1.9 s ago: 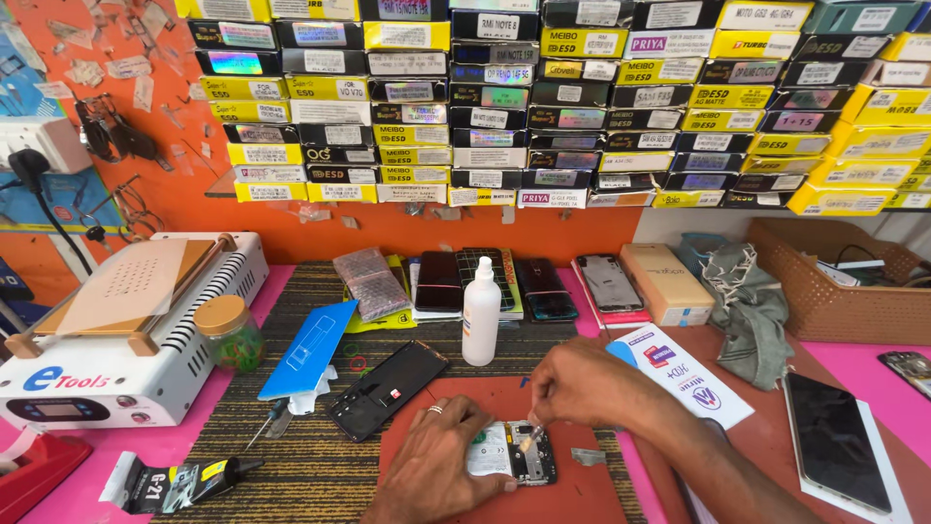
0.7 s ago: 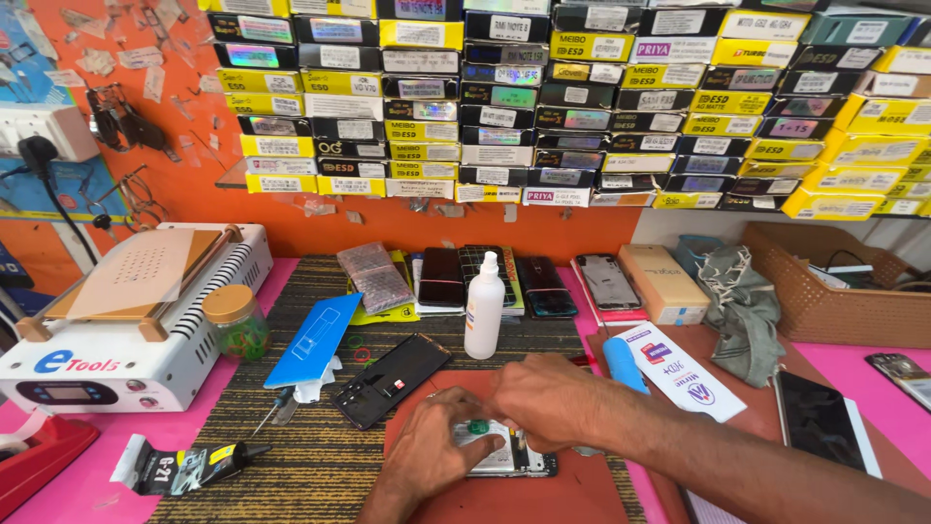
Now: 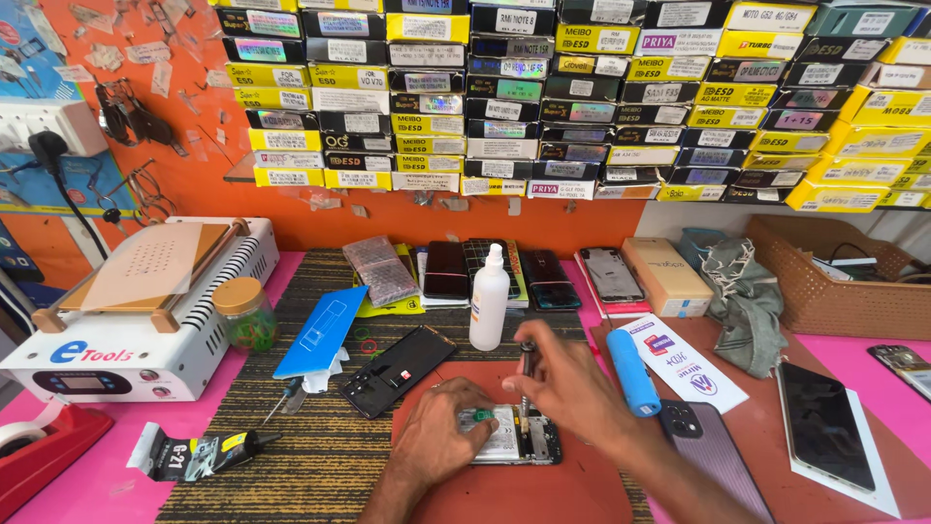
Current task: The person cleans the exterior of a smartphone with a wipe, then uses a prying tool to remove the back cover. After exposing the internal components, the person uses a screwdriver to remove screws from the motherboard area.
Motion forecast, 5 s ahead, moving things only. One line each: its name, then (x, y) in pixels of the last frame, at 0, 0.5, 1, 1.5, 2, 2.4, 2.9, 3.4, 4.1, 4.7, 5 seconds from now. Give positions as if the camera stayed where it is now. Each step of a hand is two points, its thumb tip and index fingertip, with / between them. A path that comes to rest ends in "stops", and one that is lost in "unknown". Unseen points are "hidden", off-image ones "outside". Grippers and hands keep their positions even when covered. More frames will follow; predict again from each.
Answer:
slim metal precision screwdriver: (527, 378) (531, 385) (557, 382) (568, 398) (562, 397) (559, 397) (568, 390) (564, 392) (558, 398) (578, 393) (575, 402)
left hand: (489, 426)/(489, 413) (492, 434)/(494, 412) (519, 441)/(520, 435) (524, 438)/(515, 436) (519, 439)/(517, 431) (521, 438)/(518, 431) (518, 437)/(518, 434) (515, 436)/(517, 430) (521, 439)/(523, 430) (522, 436)/(518, 434) (525, 428)/(517, 428)
right hand: (507, 383)/(520, 340) (517, 407)/(537, 348) (546, 399)/(575, 347) (564, 408)/(588, 359) (561, 410)/(578, 361) (557, 415)/(573, 363) (554, 402)/(579, 353) (549, 402)/(574, 353) (560, 408)/(573, 362) (576, 401)/(606, 356) (573, 411)/(599, 362)

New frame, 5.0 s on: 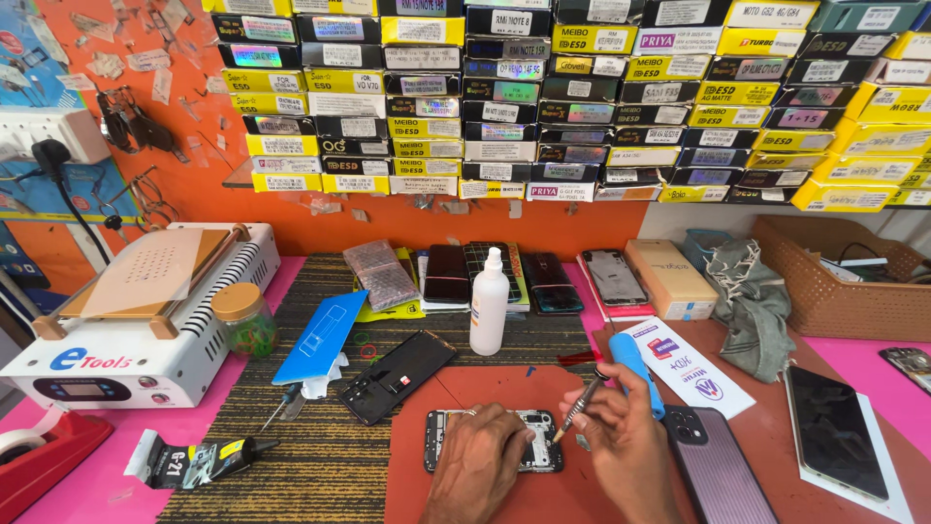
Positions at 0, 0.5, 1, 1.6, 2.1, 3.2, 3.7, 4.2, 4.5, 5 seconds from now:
slim metal precision screwdriver: (579, 406) (567, 399) (566, 390) (548, 395) (556, 386) (558, 382) (561, 379) (561, 382) (558, 381) (569, 382)
left hand: (527, 433)/(520, 433) (529, 444)/(527, 439) (521, 422)/(510, 428) (422, 369)/(424, 367) (391, 364)/(390, 366) (519, 415)/(520, 407) (537, 440)/(532, 425) stops
right hand: (577, 415)/(603, 366) (564, 412)/(597, 360) (565, 400)/(585, 352) (541, 404)/(553, 356) (554, 398)/(564, 354) (546, 400)/(571, 351) (555, 394)/(571, 346) (553, 398)/(571, 348) (553, 395)/(572, 347) (562, 394)/(590, 348)

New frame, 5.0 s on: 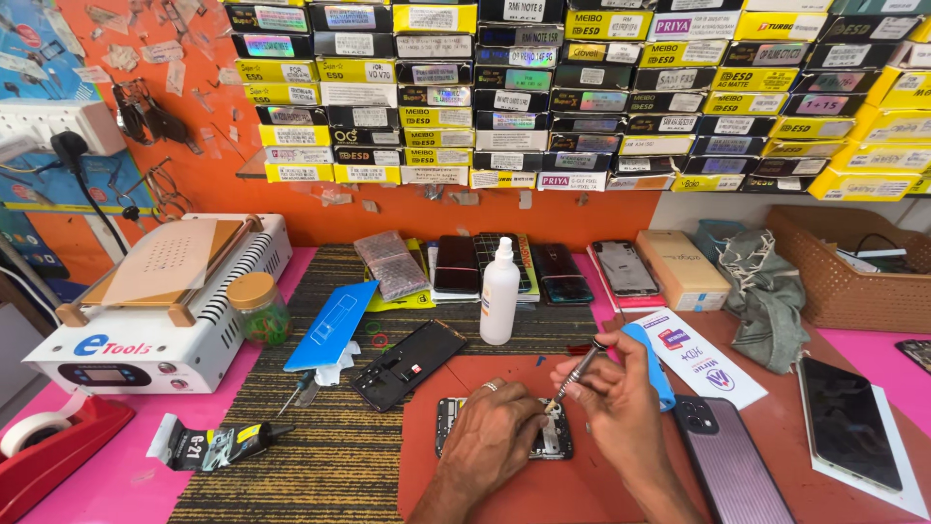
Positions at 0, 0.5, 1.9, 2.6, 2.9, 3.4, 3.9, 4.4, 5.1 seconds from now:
slim metal precision screwdriver: (577, 373) (586, 381) (574, 375) (575, 368) (571, 367) (577, 374) (579, 369) (577, 368) (548, 364)
left hand: (543, 424)/(541, 415) (539, 422)/(526, 419) (536, 410)/(528, 401) (533, 407)/(530, 401) (532, 414)/(527, 411) (535, 415)/(529, 411) (521, 411)/(520, 408) (427, 351)/(430, 343) (386, 360)/(391, 355)
right hand: (570, 384)/(598, 338) (583, 385)/(606, 342) (567, 377)/(586, 332) (562, 381)/(588, 330) (555, 385)/(580, 333) (575, 376)/(596, 331) (575, 376)/(609, 331) (575, 369)/(598, 329) (545, 370)/(567, 327)

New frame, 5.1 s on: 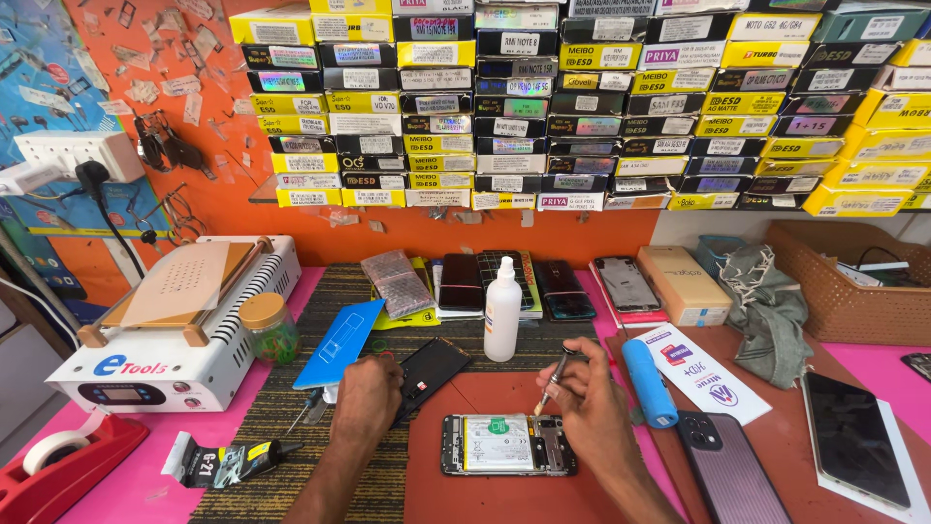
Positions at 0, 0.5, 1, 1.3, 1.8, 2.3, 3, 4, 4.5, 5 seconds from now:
slim metal precision screwdriver: (553, 380) (543, 385) (556, 385) (535, 400) (533, 407) (539, 407) (532, 403) (550, 448) (546, 442) hidden
left hand: (395, 378)/(399, 372) (397, 376)/(405, 369) (453, 392)/(462, 381) (517, 422)/(519, 417) (527, 425)/(524, 413) (525, 425)/(519, 416) (526, 427)/(524, 417) (525, 430)/(508, 423) (524, 430)/(509, 422) (424, 371)/(426, 365)
right hand: (550, 386)/(570, 343) (542, 390)/(552, 345) (536, 370)/(559, 349) (537, 386)/(546, 375) (523, 396)/(533, 375) (529, 401)/(554, 375) (529, 392)/(544, 380) (547, 438)/(556, 420) (538, 426)/(552, 418) (545, 440)/(550, 431)

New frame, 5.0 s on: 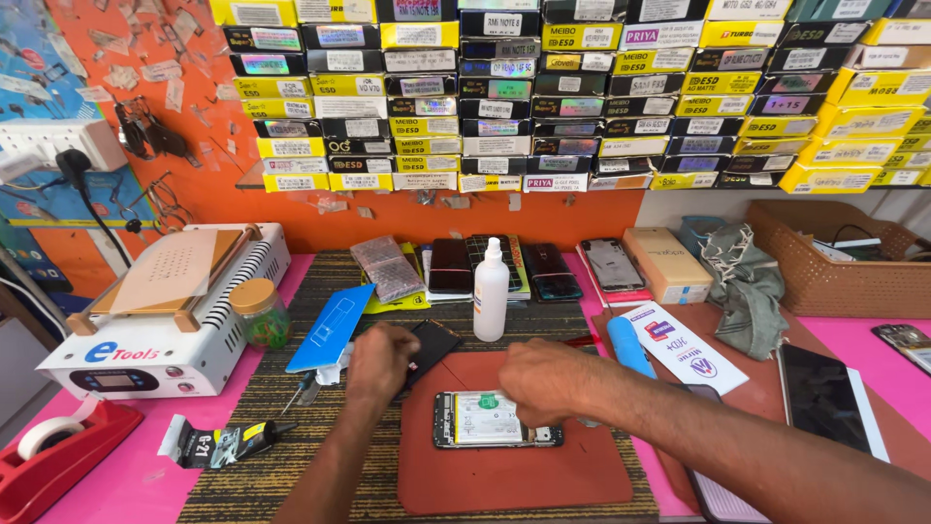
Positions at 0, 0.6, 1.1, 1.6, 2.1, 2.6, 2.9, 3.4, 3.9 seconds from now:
opened smartphone with exposed battery: (498, 419) (498, 419) (499, 413) (493, 386) stops
slim metal precision screwdriver: hidden hidden (521, 401) (519, 350) (534, 347) (536, 349) (565, 348) (572, 361) (554, 355)
left hand: (412, 348)/(414, 342) (460, 367)/(463, 360) (517, 443)/(508, 389) (511, 410)/(505, 361) (513, 410)/(508, 388) stops
right hand: (530, 409)/(535, 400) (526, 409)/(538, 395) (533, 407)/(521, 392) (508, 363)/(509, 316) (522, 363)/(540, 317) (531, 359)/(553, 315) (559, 352)/(586, 312) (567, 367)/(599, 332) (545, 361)/(563, 316)

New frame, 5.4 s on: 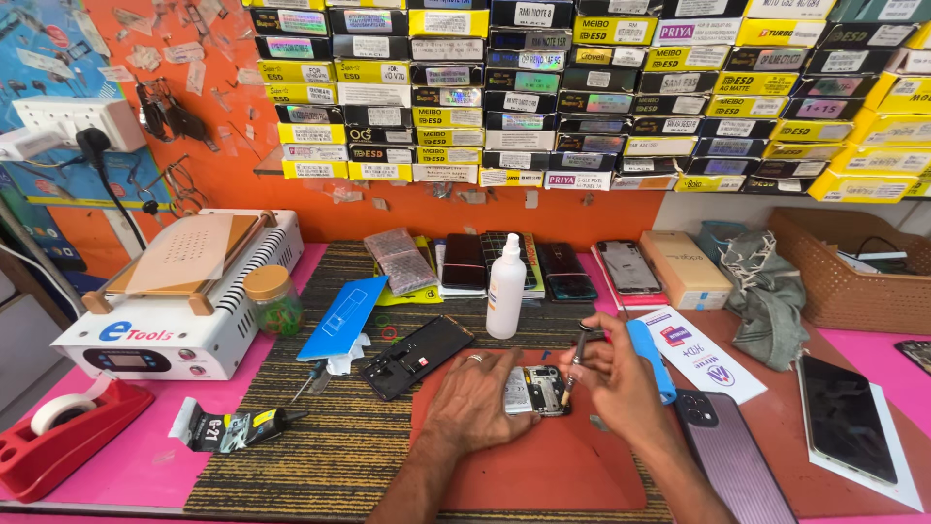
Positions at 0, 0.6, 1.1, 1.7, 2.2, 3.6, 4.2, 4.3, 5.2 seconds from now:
slim metal precision screwdriver: (575, 365) (570, 368) (571, 354) (561, 364) (561, 366) (550, 363) (588, 360) (594, 366) (594, 372)
left hand: (531, 421)/(511, 345) (530, 420)/(513, 351) (530, 417)/(528, 378) (513, 389)/(499, 388) (504, 384)/(499, 381) (488, 382)/(493, 372) (482, 366)/(478, 365) (453, 353)/(453, 352) (527, 309)/(489, 264)
right hand: (568, 366)/(584, 319) (565, 373)/(583, 324) (562, 366)/(592, 325) (555, 374)/(581, 333) (554, 376)/(575, 334) (552, 373)/(563, 327) (588, 366)/(621, 328) (590, 372)/(627, 338) (589, 373)/(629, 339)

